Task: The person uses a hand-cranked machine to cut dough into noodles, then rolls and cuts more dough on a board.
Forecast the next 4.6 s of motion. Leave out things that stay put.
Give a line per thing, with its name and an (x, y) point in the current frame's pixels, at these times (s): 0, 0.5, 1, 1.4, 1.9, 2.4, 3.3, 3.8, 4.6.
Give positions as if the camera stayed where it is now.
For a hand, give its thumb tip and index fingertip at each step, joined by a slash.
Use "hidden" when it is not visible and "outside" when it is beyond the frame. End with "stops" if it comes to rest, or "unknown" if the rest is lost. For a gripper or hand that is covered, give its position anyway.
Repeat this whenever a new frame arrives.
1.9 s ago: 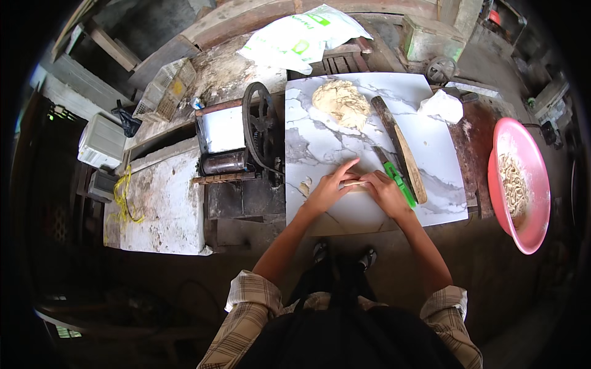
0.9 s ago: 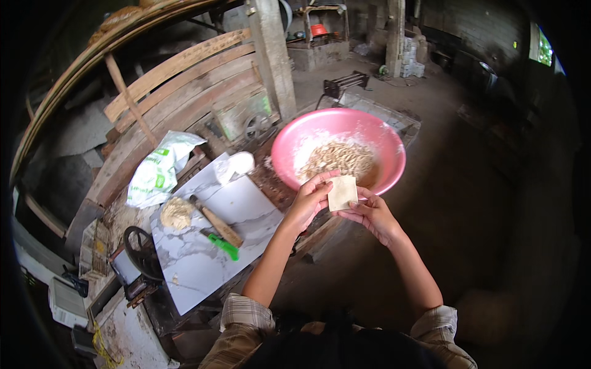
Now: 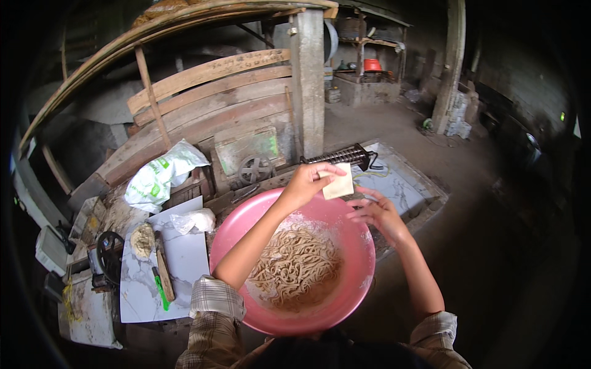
square dough sheet: (337, 181) (325, 146) (324, 152) (322, 152) (324, 153) (319, 163) (319, 163) (319, 163) hidden
noodle cutter crank handle: (375, 166) (368, 167) (364, 171) (373, 179) (401, 159) (361, 133) (399, 150) (363, 128) (399, 171)
left hand: (335, 179)/(342, 175) (319, 142)/(326, 141) (317, 150)/(326, 146) (314, 151)/(321, 149) (314, 141)/(314, 137) (321, 185)/(327, 181) (302, 180)/(306, 170) (301, 177)/(305, 170) (300, 188)/(304, 181)
right hand: (364, 205)/(357, 189) (371, 168)/(369, 164) (366, 181)/(363, 173) (372, 188)/(374, 185) (403, 153)/(407, 155) (362, 121)/(362, 120) (403, 144)/(406, 144) (367, 116)/(369, 118) (404, 174)/(407, 172)

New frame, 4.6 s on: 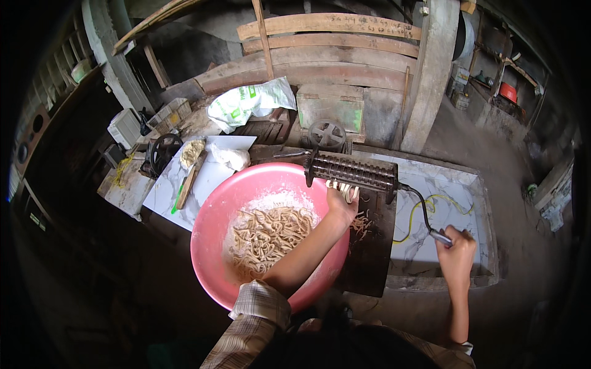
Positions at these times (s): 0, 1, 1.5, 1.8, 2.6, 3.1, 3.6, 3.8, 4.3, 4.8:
handful of cut noodles: (344, 190) (311, 224) (303, 225) (297, 211) (266, 203) (279, 248) hidden hidden hidden hidden
left hand: (333, 177)/(340, 172) (310, 204)/(317, 213) (295, 224)/(299, 217) (290, 206)/(291, 205) (262, 210)/(267, 199) (265, 267)/(279, 248) (195, 266)/(197, 268) (169, 307)/(179, 316) outside (188, 305)/(191, 305)
right hand: (441, 239)/(445, 240) (324, 213)/(329, 200) (309, 223)/(308, 217) (309, 213)/(311, 213) (273, 212)/(274, 207) (293, 247)/(295, 237) (405, 262)/(399, 258) (400, 307)/(392, 307) (305, 336)/(309, 334) (249, 299)/(254, 299)

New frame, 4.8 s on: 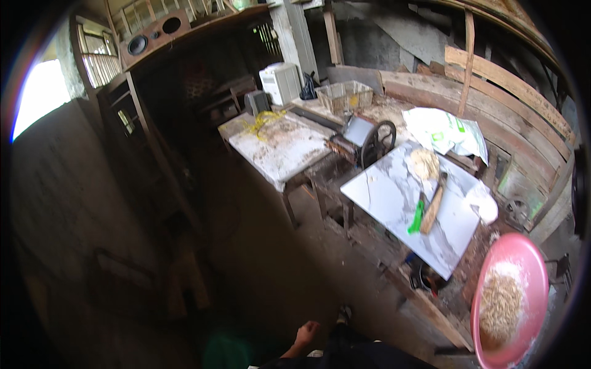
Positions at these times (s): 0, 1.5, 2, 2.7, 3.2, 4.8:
small piece of dough: hidden hidden hidden hidden (446, 174) (455, 155)
left hand: (317, 324)/(318, 323) (431, 166)/(433, 163) (426, 156)/(428, 159) (425, 155)/(422, 161) (425, 156)/(423, 161) (417, 161)/(416, 155)
right hand: (378, 335)/(381, 335) (425, 172)/(447, 170) (427, 170)/(439, 168) (435, 164)/(438, 172) (449, 166)/(448, 169) (451, 158)/(457, 156)

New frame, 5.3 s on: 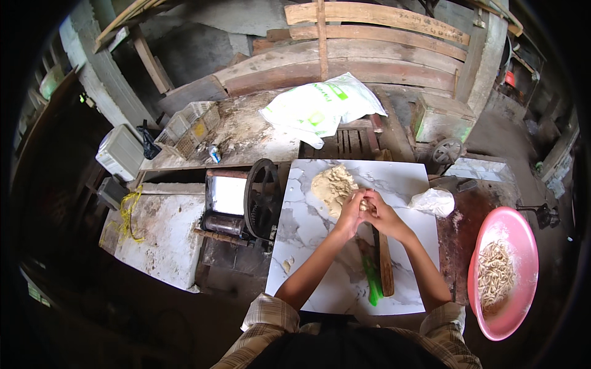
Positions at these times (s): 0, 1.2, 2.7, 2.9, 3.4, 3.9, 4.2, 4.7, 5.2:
small piece of dough: (365, 205) hidden (350, 255) (350, 257) (350, 262) (347, 263) (353, 264) (363, 267) (353, 274)
left hand: (362, 191)/(369, 190) (351, 258)/(355, 250) (338, 234)/(348, 252) (369, 251)/(367, 243) (335, 237)/(328, 225) (342, 235)/(349, 250) (360, 252)/(362, 252) (325, 256)/(321, 248) (342, 252)/(358, 259)
right hand: (362, 214)/(361, 193) (362, 252)/(346, 250) (381, 254)/(378, 246) (371, 241)/(347, 243) (354, 236)/(349, 253) (377, 249)/(379, 234) (368, 246)/(349, 244) (373, 244)/(364, 260) (370, 255)/(380, 240)

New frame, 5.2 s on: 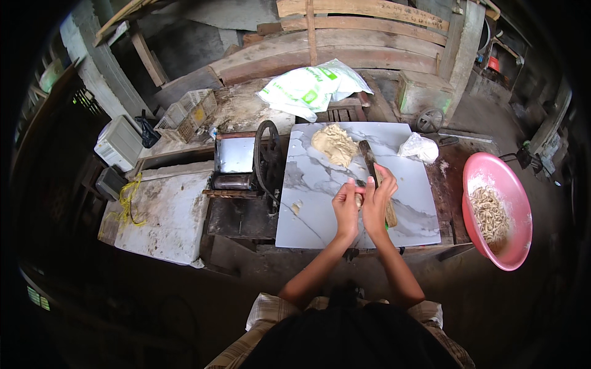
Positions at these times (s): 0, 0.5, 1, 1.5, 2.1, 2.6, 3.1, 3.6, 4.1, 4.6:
small piece of dough: (358, 200) (348, 205) (339, 208) (317, 213) (335, 212) hidden hidden hidden (334, 209) (334, 209)
green-handled knife: (371, 206) (371, 206) (371, 206) (371, 206) (371, 206) (371, 206) (371, 206) (368, 195) (365, 197) (421, 192)
left hand: (346, 180)/(361, 188) (357, 194)/(355, 186) (332, 192)/(339, 185) (313, 188)/(320, 206) (295, 204)/(307, 195) (335, 235)/(334, 211) (337, 236)/(335, 212) (343, 229)/(340, 203) (363, 208)/(360, 202) (417, 199)/(408, 183)
right hand: (371, 178)/(377, 167) (361, 191)/(347, 189) (350, 188)/(344, 190) (372, 198)/(368, 193) (336, 197)/(335, 210) (344, 228)/(340, 208) (340, 234)/(340, 212) (367, 210)/(367, 193) (365, 207)/(371, 200) (415, 205)/(421, 190)

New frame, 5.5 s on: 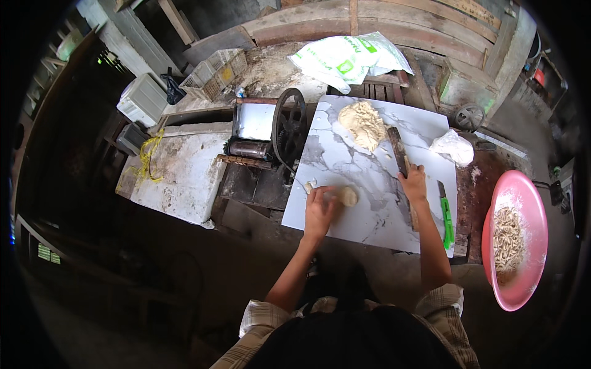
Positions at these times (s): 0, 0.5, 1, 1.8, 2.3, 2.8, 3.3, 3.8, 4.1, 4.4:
wooden rolling stick: (405, 177) (364, 201) (362, 206) (365, 191) (360, 194) (355, 213) (367, 214) (382, 216) (371, 199) (373, 195)
left hand: (333, 200)/(331, 189) (343, 167)/(327, 146) (338, 185)/(327, 165) (344, 153)/(330, 139) (342, 170)/(330, 153) (337, 197)/(334, 186) (351, 200)/(352, 195) (347, 180)/(346, 175) (348, 166)/(340, 157) (351, 166)/(339, 152)
right hand: (397, 176)/(410, 164) (358, 198)/(369, 195) (364, 197)/(371, 189) (362, 169)/(373, 164) (356, 180)/(364, 167) (343, 217)/(356, 192) (360, 222)/(358, 206) (375, 226)/(376, 209) (366, 209)/(365, 191) (363, 180)/(372, 174)

